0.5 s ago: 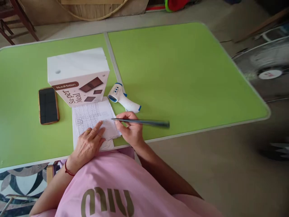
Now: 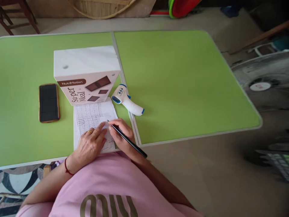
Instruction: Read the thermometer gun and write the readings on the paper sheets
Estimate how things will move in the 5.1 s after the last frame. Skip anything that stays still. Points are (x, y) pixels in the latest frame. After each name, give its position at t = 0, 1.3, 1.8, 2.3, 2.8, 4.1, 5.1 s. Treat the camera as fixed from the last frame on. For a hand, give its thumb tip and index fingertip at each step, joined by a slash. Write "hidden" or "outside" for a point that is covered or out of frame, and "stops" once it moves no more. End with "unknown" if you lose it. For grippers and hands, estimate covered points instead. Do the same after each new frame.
black pen: (128, 140) (126, 142) (134, 134) (127, 90) (125, 89) (124, 113) (121, 114)
paper sheets with handwritten table: (95, 125) (95, 125) (95, 125) (95, 126) (96, 124) (95, 117) (95, 117)
left hand: (103, 136)/(105, 130) (101, 134)/(104, 130) (109, 150)/(108, 130) (104, 151)/(108, 131) (104, 148)/(107, 128) (104, 136)/(106, 123) (104, 136)/(106, 123)
right hand: (110, 127)/(107, 125) (110, 129)/(108, 124) (114, 120)/(114, 112) (101, 93)/(109, 73) (100, 89)/(107, 71) (104, 111)/(107, 113) (102, 111)/(105, 114)

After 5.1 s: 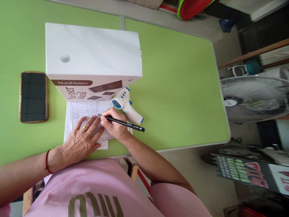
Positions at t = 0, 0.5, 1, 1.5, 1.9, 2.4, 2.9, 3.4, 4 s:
black pen: (122, 123) (122, 123) (122, 122) (126, 121) (124, 121) (124, 121) (127, 120) (109, 127) (91, 115)
right hand: (101, 116)/(104, 120) (102, 116)/(105, 120) (103, 115)/(106, 119) (105, 114)/(108, 119) (105, 115)/(108, 119) (104, 114)/(106, 118) (106, 114)/(108, 117) (114, 113)/(108, 112) (106, 114)/(102, 113)

